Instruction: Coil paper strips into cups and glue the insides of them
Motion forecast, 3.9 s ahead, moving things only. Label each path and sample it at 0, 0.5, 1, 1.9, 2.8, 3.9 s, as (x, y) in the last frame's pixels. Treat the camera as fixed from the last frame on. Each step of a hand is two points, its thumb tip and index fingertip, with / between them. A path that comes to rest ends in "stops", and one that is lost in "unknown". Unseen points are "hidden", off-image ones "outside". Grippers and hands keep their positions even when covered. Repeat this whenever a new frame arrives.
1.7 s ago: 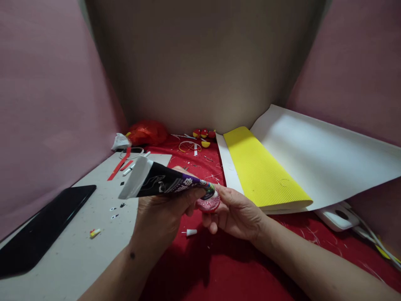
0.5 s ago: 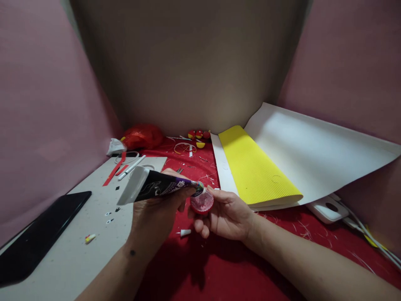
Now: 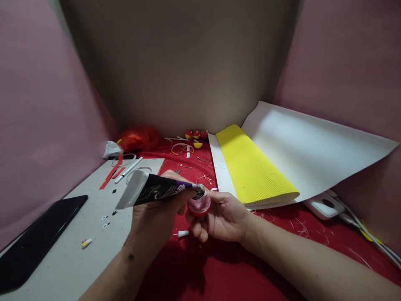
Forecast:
black and purple glue tube: (160, 189) (160, 192) (163, 194) (164, 195) (160, 191) (144, 170)
red coiled paper cup: (199, 204) (199, 205) (198, 204) (196, 203) (197, 200) (196, 193)
left hand: (193, 189)/(189, 195) (192, 189)/(190, 195) (196, 190)/(192, 196) (192, 189)/(191, 195) (187, 185)/(182, 191) (165, 169)/(159, 177)
right hand: (201, 192)/(188, 209) (201, 191)/(190, 209) (201, 190)/(190, 207) (201, 190)/(191, 205) (203, 187)/(193, 200) (204, 190)/(195, 180)

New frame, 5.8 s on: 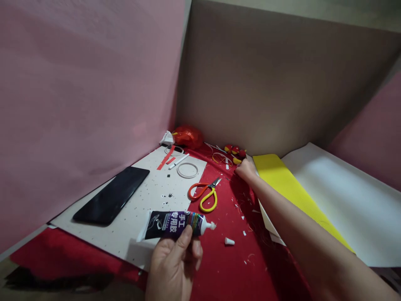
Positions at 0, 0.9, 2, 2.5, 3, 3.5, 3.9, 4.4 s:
black and purple glue tube: (175, 225) (174, 228) (181, 225) stops
left hand: (197, 228)/(189, 244) (200, 231)/(193, 236) (206, 231)/(197, 243) (207, 232)/(199, 247) (207, 233)/(198, 244) (208, 234)/(198, 241) (206, 233)/(198, 239) (206, 233)/(198, 244)
right hand: (235, 164)/(238, 160) (230, 235)/(231, 237) (232, 244)/(231, 245) (233, 246)/(231, 247) stops

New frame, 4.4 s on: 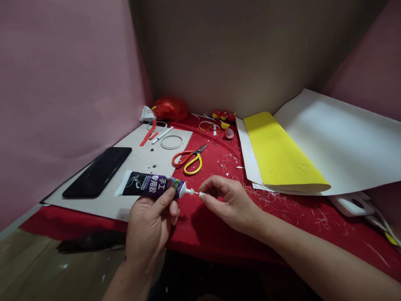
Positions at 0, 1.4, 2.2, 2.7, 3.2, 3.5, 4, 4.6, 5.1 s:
small white glue cap with pin: (202, 195) (201, 195) (200, 197) (200, 200) stops
right hand: (203, 196)/(202, 197) (202, 195)/(201, 198) (203, 196)/(198, 201) (206, 203)/(198, 205) stops

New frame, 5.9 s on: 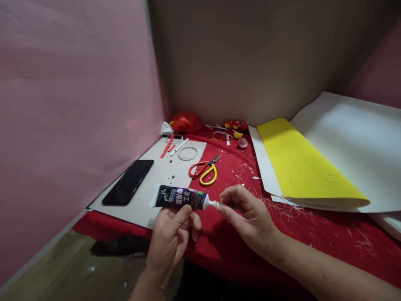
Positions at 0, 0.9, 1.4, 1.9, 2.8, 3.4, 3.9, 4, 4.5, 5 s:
black and purple glue tube: (182, 198) (149, 165) (157, 139) (160, 141) (156, 147) stops
small white glue cap with pin: (217, 205) (179, 159) hidden hidden hidden hidden hidden hidden hidden hidden
left hand: (191, 204)/(193, 216) (140, 166)/(138, 167) (150, 130)/(150, 133) (156, 130)/(150, 131) (216, 205)/(215, 202) (216, 205)/(216, 203) (215, 206)/(216, 204) (214, 206)/(216, 205) (215, 207)/(216, 205) (218, 214)/(220, 215)
right hand: (221, 207)/(222, 202) (229, 192)/(227, 192) (239, 205)/(233, 206) (237, 205)/(230, 205) (224, 194)/(221, 197) (225, 199)/(224, 201) (233, 192)/(229, 194) stops

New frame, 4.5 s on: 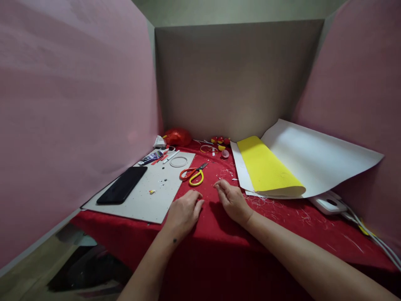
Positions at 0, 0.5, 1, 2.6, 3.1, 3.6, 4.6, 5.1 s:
left hand: (201, 200)/(203, 200) (204, 206)/(206, 208) (202, 204)/(205, 209) unknown
right hand: (217, 187)/(213, 190) (217, 187)/(215, 190) (217, 187)/(213, 189) (212, 215)/(216, 213) unknown

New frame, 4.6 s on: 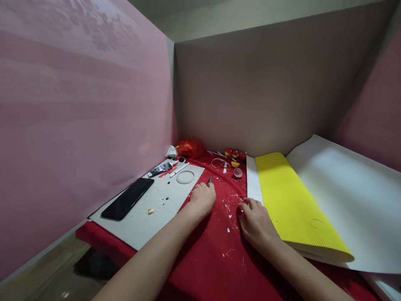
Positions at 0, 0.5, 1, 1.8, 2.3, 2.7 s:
red coiled paper cup: (237, 173) (237, 173) (237, 173) (238, 175) (239, 176) (243, 192)
left hand: (213, 196)/(209, 188) (246, 208)/(247, 205) (242, 208)/(244, 208) (239, 206)/(241, 208) (225, 180)/(228, 185) (237, 184)/(240, 190)

